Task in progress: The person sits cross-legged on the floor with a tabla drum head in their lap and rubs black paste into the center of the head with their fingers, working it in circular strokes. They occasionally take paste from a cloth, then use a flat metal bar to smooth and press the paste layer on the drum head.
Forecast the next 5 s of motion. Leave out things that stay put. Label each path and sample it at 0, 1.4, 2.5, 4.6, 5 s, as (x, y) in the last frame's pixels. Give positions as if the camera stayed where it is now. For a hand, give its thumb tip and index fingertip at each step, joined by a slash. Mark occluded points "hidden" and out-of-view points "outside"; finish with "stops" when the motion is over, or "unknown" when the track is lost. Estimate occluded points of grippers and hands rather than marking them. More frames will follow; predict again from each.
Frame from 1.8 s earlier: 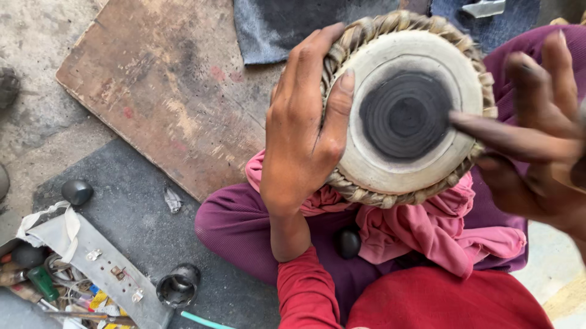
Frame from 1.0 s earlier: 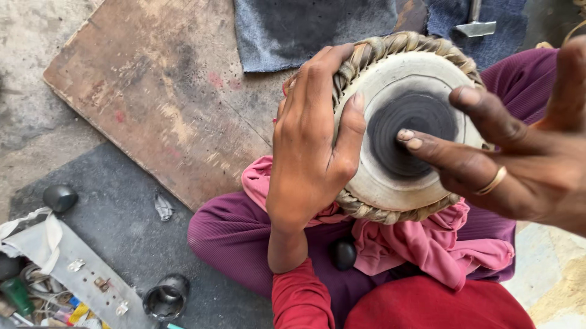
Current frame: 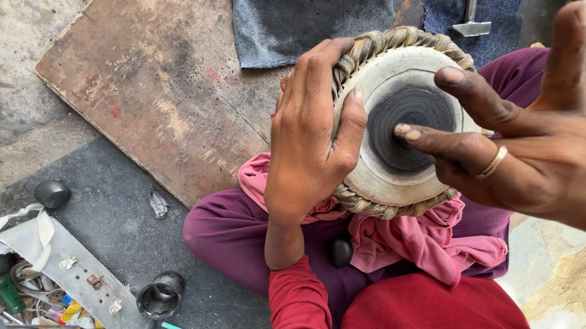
tabla drum: (408, 124) (392, 128) stops
left hand: (355, 94)/(344, 50) (246, 45)/(250, 39) (240, 65)/(234, 74) (192, 123)/(188, 115) (178, 170)/(168, 171)
right hand: (454, 152)/(426, 138) (454, 240)/(465, 177) (482, 33)/outside unknown

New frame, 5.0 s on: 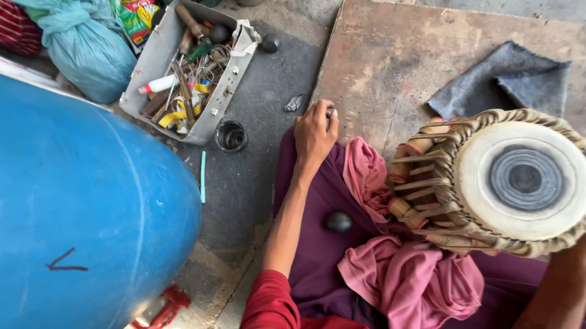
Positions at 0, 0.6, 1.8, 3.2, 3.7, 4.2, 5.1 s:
flat metal bar: hidden hidden hidden hidden hidden (303, 84) (276, 66)
left hand: (335, 109)/(331, 103) (339, 112)/(333, 108) (338, 110)/(333, 105) (335, 112)/(329, 106) (334, 111)/(330, 105) (316, 88)/(315, 88) (297, 73)/(277, 59)

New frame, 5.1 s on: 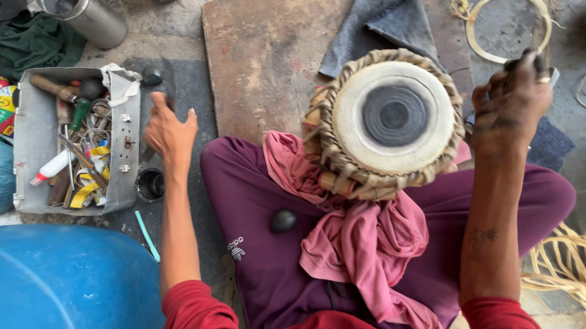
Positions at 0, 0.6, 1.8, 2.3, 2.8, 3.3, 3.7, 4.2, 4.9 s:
flat metal bar: (165, 102) (565, 130) (574, 142) (562, 110) (544, 97) (538, 126) (519, 208) (433, 216) (397, 115)
left hand: (191, 100)/(163, 95) (452, 165)/(447, 158) (490, 165)/(510, 120) (482, 147)/(482, 139) (473, 131)/(467, 131) (455, 134)/(468, 117) (448, 197)/(469, 184) (376, 199)/(385, 187) (341, 107)/(365, 84)
right hand: (533, 59)/(520, 68) (536, 158)/(541, 78) (543, 168)/(560, 109) (560, 115)/outside (566, 119)/outside outside outside (504, 251)/(508, 212) (467, 176)/(465, 160)

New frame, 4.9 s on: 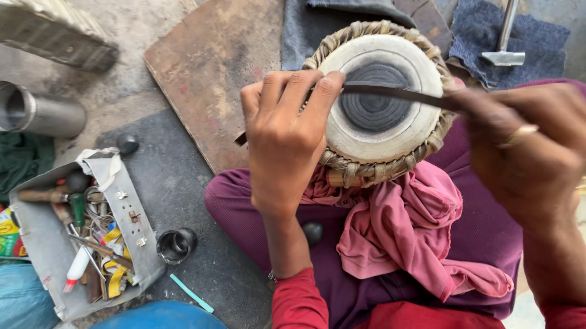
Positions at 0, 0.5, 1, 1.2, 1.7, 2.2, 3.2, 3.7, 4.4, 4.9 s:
flat metal bar: (380, 90) (401, 82) (392, 85) (393, 84) (394, 96) (395, 94) (425, 106) (507, 129) (412, 82) (279, 76)
left hand: (324, 105)/(338, 76) (319, 104)/(315, 87) (327, 111)/(336, 86) (329, 109)/(339, 82) (333, 117)/(340, 97) (327, 123)/(338, 99) (346, 132)/(348, 116) (424, 160)/(417, 150) (351, 140)/(347, 130) (262, 105)/(255, 104)
right hand: (472, 118)/(464, 105) (487, 121)/(507, 95) (472, 132)/(472, 109) (473, 128)/(474, 105) (472, 133)/(470, 110) (476, 132)/(475, 109) (495, 151)/(511, 117) (465, 162)/(532, 121) (530, 49)/(533, 47) (469, 51)/(459, 35)

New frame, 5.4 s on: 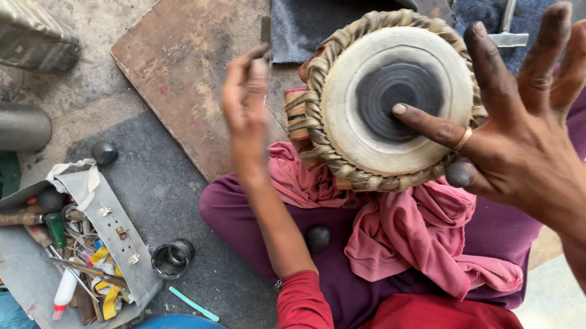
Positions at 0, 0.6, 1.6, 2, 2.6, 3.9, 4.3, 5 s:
left hand: (262, 73)/(263, 59) (354, 88)/(326, 48) (351, 82)/(324, 43) (351, 84)/(322, 48) (351, 81)/(313, 57) (353, 83)/(318, 62) stops
right hand: (433, 157)/(416, 111) (416, 177)/(395, 113) (404, 157)/(401, 111) (411, 158)/(402, 110) (403, 161)/(396, 107) (408, 154)/(404, 103) (401, 156)/(399, 107) (393, 157)/(393, 110)

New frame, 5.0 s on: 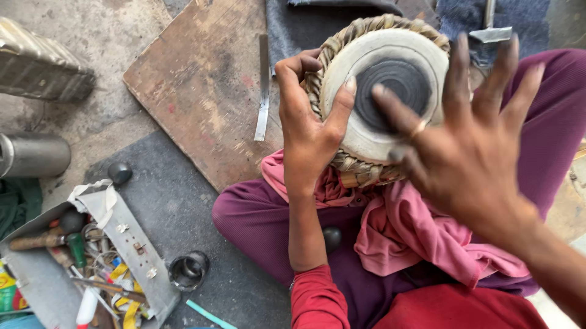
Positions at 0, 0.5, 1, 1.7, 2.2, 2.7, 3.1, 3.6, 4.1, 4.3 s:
tabla drum: (389, 98) (389, 98) (387, 112) (367, 101) stops
left hand: (347, 85)/(314, 65) (351, 77)/(320, 64) (325, 109)/(302, 98) (326, 93)/(293, 59) (328, 90)/(293, 55) stops
right hand: (394, 150)/(390, 105) (399, 153)/(402, 104) (452, 107)/(496, 47) (413, 120)/(397, 76) (384, 170)/(370, 116) (380, 176)/(369, 112) (380, 164)/(372, 104) (381, 162)/(380, 103) (383, 153)/(377, 101) (379, 162)/(376, 108)

